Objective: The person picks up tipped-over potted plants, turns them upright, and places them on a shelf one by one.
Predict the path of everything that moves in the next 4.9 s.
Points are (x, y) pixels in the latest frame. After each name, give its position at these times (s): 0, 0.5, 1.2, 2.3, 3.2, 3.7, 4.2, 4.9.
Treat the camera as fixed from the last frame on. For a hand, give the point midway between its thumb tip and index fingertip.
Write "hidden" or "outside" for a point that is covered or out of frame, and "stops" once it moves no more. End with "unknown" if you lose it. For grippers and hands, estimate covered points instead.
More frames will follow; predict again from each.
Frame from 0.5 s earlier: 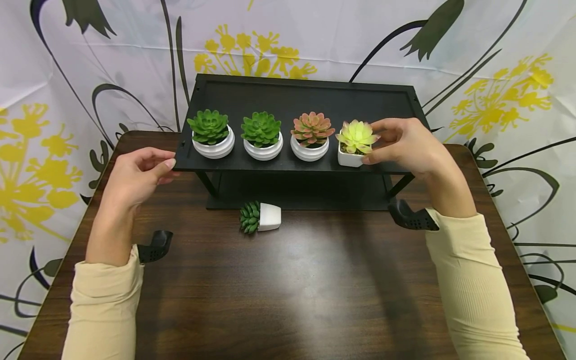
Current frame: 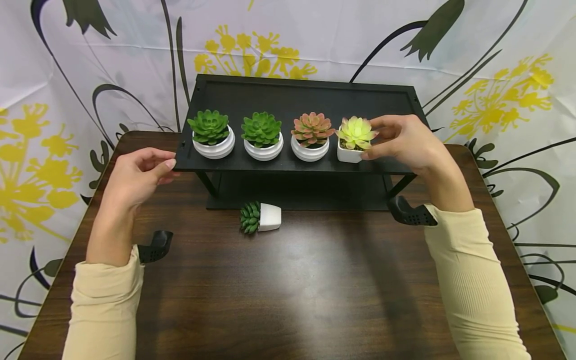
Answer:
right hand: (350, 143) (349, 142) (351, 141) (364, 164) (328, 197) (299, 211) (276, 223) (264, 222)

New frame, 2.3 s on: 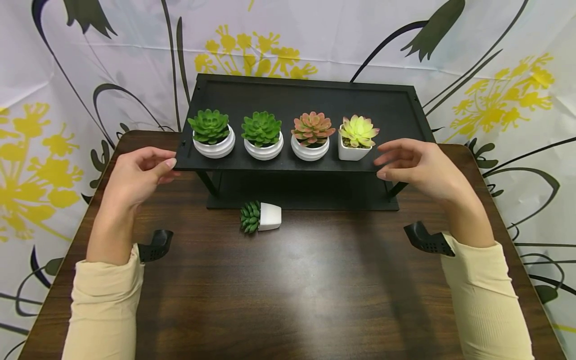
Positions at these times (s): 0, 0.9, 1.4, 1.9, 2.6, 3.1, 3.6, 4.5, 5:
right hand: (364, 164) (328, 196) (299, 210) (276, 223) (264, 222) (258, 216) (253, 214) (248, 215) (248, 215)

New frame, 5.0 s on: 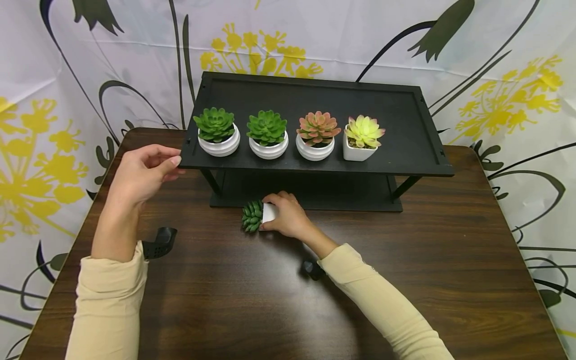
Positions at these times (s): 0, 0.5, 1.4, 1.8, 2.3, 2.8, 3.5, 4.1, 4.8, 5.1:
dark green succulent in square white pot: (262, 215) (263, 220) (275, 225) (283, 226) (284, 226) (285, 229) (295, 232) (307, 227) (322, 222) (329, 219)
right hand: (252, 214) (255, 218) (274, 225) (279, 227) (279, 227) (281, 228) (291, 231) (303, 228) (317, 224) (325, 222)

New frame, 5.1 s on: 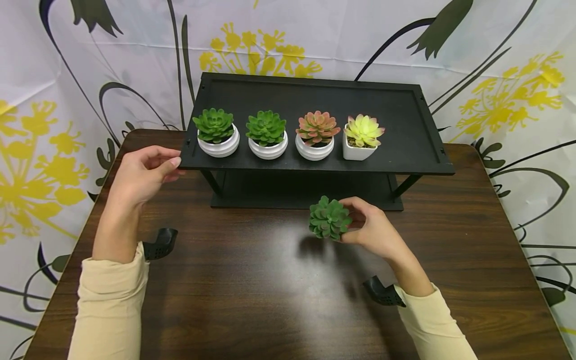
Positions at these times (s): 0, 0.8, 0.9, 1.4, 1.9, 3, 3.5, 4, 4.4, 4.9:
dark green succulent in square white pot: (329, 219) (355, 207) (358, 205) (373, 194) (392, 178) (408, 151) (408, 139) stops
right hand: (325, 221) (351, 211) (354, 210) (368, 199) (384, 185) (401, 159) (399, 148) (395, 143) (397, 144) (406, 143)

